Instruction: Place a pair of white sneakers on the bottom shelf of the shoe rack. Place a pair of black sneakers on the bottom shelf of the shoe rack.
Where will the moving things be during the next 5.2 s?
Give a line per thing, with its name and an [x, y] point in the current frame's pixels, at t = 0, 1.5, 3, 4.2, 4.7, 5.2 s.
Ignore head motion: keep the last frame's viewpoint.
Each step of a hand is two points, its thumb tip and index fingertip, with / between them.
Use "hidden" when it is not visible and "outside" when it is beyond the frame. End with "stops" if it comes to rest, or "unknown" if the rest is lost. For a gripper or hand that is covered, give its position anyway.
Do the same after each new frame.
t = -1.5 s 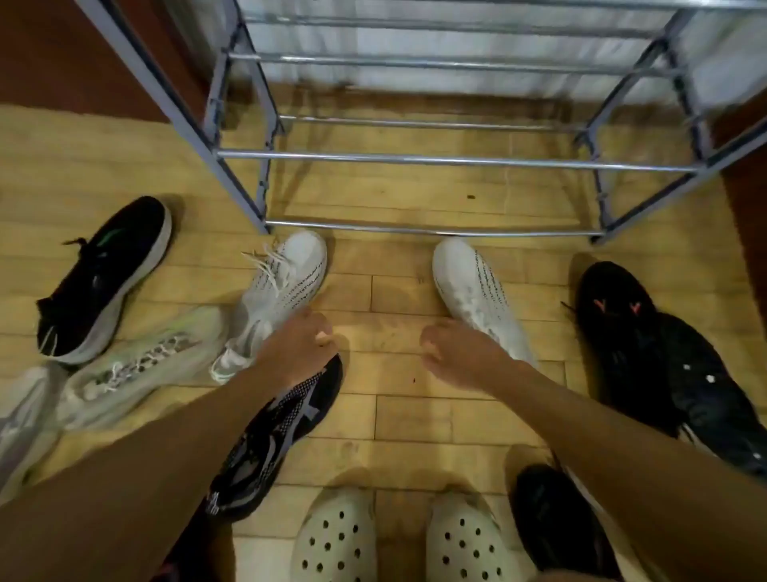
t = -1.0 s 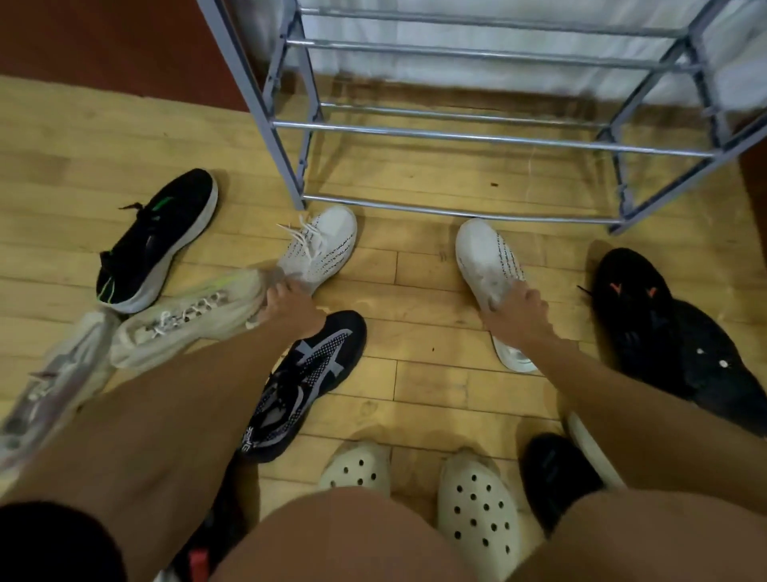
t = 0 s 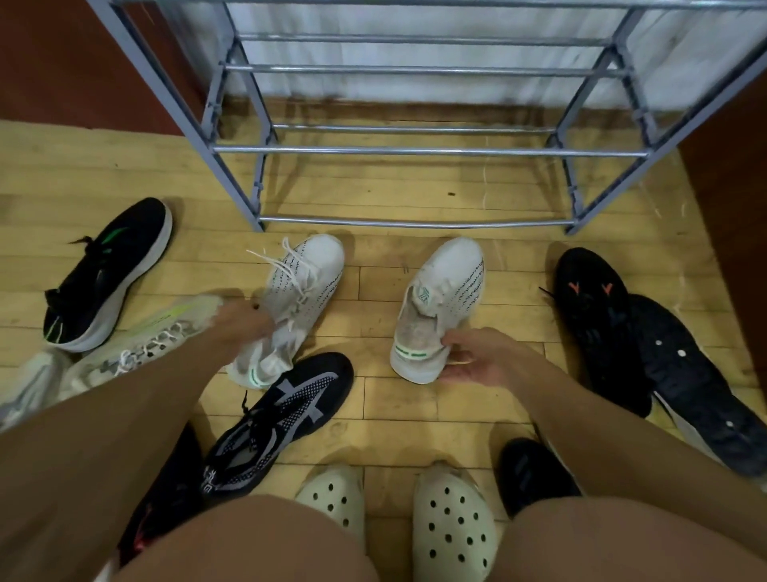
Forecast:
white sneaker with green heel stripe: [288, 310] [318, 182] [306, 165] stops
white sneaker with green heel stripe: [439, 308] [372, 179] [357, 182] stops
black sneaker with gray pattern: [276, 422] [276, 422] [276, 422] [463, 282] hidden outside
left hand: [268, 335]/[252, 322] [298, 204]/[299, 187] [222, 280]/[239, 285] [404, 356]/[389, 295] unknown
right hand: [436, 349]/[435, 346] [389, 190]/[379, 186] [338, 320]/[350, 314] [586, 165]/[562, 170] unknown

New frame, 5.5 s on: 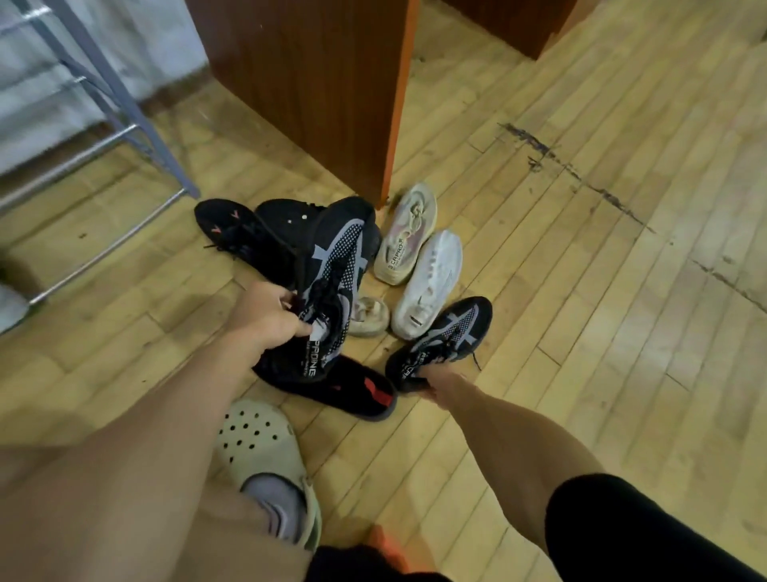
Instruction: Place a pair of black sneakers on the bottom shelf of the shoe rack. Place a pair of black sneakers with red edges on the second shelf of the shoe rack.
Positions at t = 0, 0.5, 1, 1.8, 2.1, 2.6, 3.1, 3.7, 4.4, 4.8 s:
black sneaker with gray pattern: [330, 288] [341, 271] [171, 154] [76, 277] [68, 239] [70, 219] [43, 206] [44, 236] stops
black sneaker with gray pattern: [440, 343] [447, 361] [360, 269] [95, 226] [85, 203] [91, 180] [77, 180] [95, 208] stops
left hand: [316, 329]/[310, 311] [335, 317]/[326, 293] [133, 212]/[121, 172] [31, 292]/[39, 284] [42, 255]/[51, 246] [61, 234]/[64, 236] [64, 235]/[78, 237] outside outside outside
right hand: [417, 375]/[417, 374] [448, 402]/[443, 383] [393, 301]/[386, 290] [156, 221]/[159, 223] [140, 211]/[141, 214] [138, 190]/[134, 189] [128, 195]/[131, 201] outside outside outside

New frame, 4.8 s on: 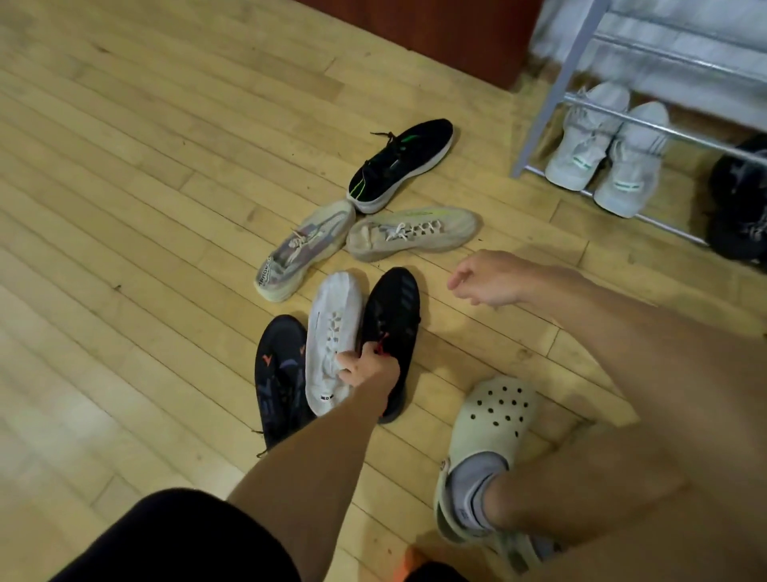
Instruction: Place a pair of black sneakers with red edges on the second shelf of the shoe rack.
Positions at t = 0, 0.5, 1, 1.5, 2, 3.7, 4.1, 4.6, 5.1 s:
black sneaker with red tabs: [389, 336] [403, 351] [427, 327] outside outside outside [734, 175] [671, 61] [626, 69]
black sneaker with red tabs: [670, 493] [670, 493] [670, 493] [670, 493] [670, 493] outside outside [762, 105] [708, 81]
left hand: [384, 357]/[381, 347] [407, 404]/[384, 372] [443, 377]/[439, 371] [693, 182]/[699, 156] outside outside [734, 214]/[702, 196] [660, 87]/[656, 82] [617, 80]/[606, 65]
right hand: [458, 289]/[453, 296] [475, 323]/[463, 324] [505, 309]/[493, 312] outside outside outside outside outside [736, 105]/[720, 104]

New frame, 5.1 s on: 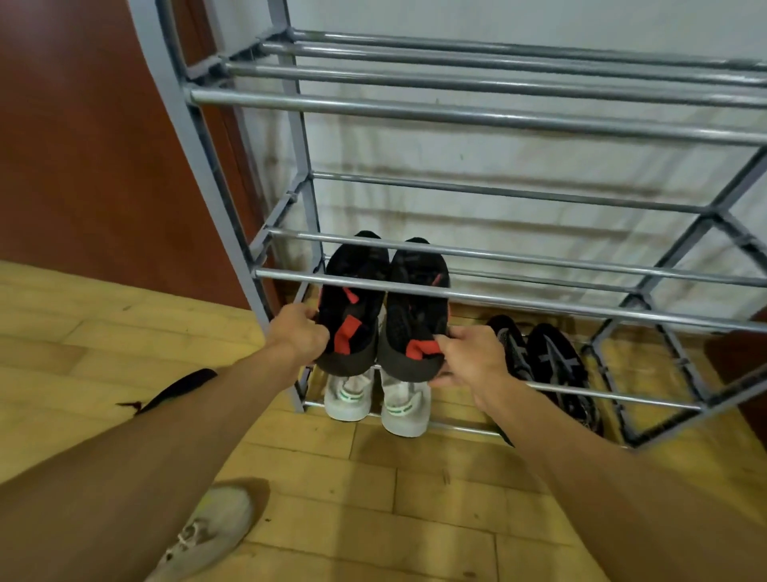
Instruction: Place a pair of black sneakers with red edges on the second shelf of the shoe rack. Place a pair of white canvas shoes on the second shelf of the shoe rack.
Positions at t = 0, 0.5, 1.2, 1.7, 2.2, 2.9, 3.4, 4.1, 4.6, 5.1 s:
left hand: [326, 335]/[320, 315] [320, 361]/[319, 362] outside outside outside outside unknown
right hand: [433, 340]/[422, 340] [436, 381]/[426, 378] outside outside outside outside unknown

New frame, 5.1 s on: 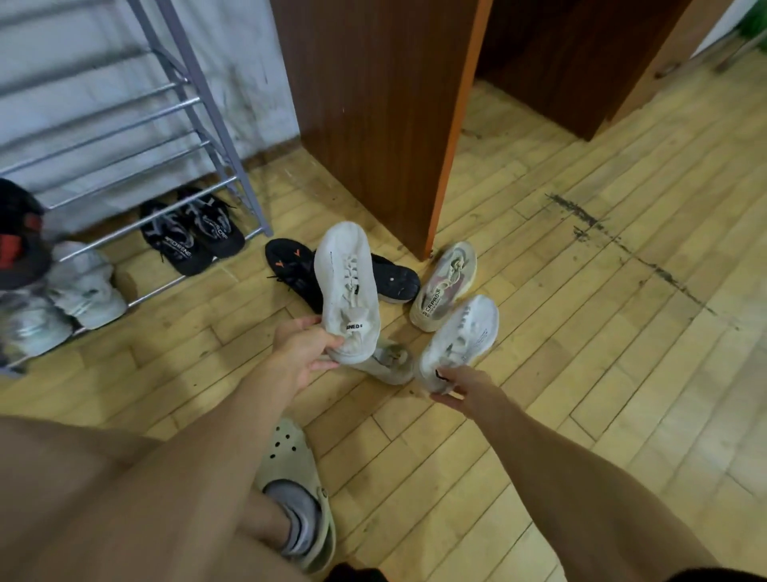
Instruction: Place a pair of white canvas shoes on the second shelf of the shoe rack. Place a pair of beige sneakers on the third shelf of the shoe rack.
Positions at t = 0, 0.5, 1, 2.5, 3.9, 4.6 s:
white canvas shoe: [348, 292] [216, 233] [123, 194] [128, 180] stops
white canvas shoe: [459, 342] [313, 239] [199, 180] [191, 152] stops
beige sneaker with lime accent: [387, 361] [387, 361] [387, 361] [387, 361] [215, 242] outside
left hand: [347, 341]/[334, 322] [235, 274]/[231, 266] [133, 222]/[129, 217] [271, 307]/[277, 305] [103, 282]/[112, 264] outside
right hand: [433, 375]/[439, 373] [324, 274]/[339, 271] [205, 195]/[214, 192] [350, 299]/[356, 305] [288, 253]/[277, 227] outside

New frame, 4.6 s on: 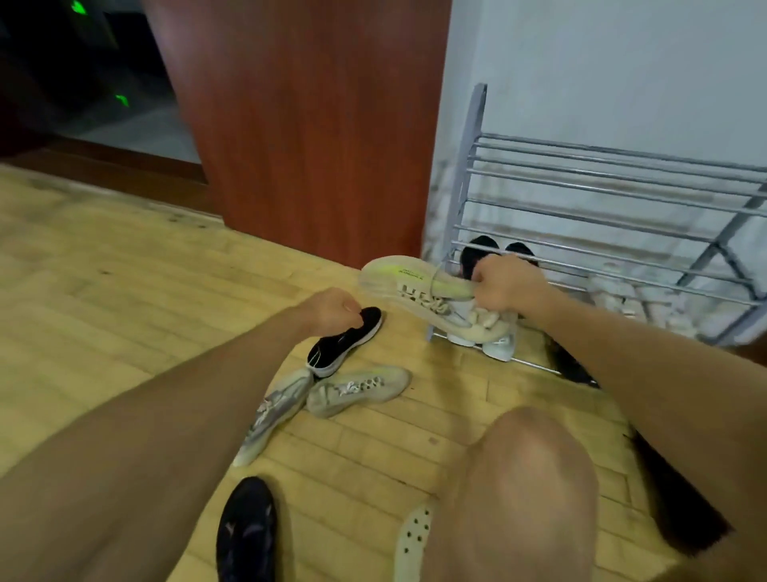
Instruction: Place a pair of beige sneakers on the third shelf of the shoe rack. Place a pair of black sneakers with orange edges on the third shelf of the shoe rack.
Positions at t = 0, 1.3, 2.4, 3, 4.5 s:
beige sneaker with lime accent: [434, 299] [418, 385] [571, 269] [549, 227] hidden
beige sneaker with lime accent: [357, 390] [374, 432] [491, 260] [500, 226] [492, 231]
black sneaker with orange marks: [247, 530] [247, 530] hidden hidden [255, 563]
left hand: [360, 320]/[362, 322] [360, 444]/[354, 438] [491, 279]/[479, 267] [495, 221]/[494, 227] [232, 553]/[226, 551]
right hand: [484, 291]/[476, 290] [440, 390]/[437, 393] [594, 292]/[591, 296] [557, 239]/[558, 246] [319, 470]/[314, 470]

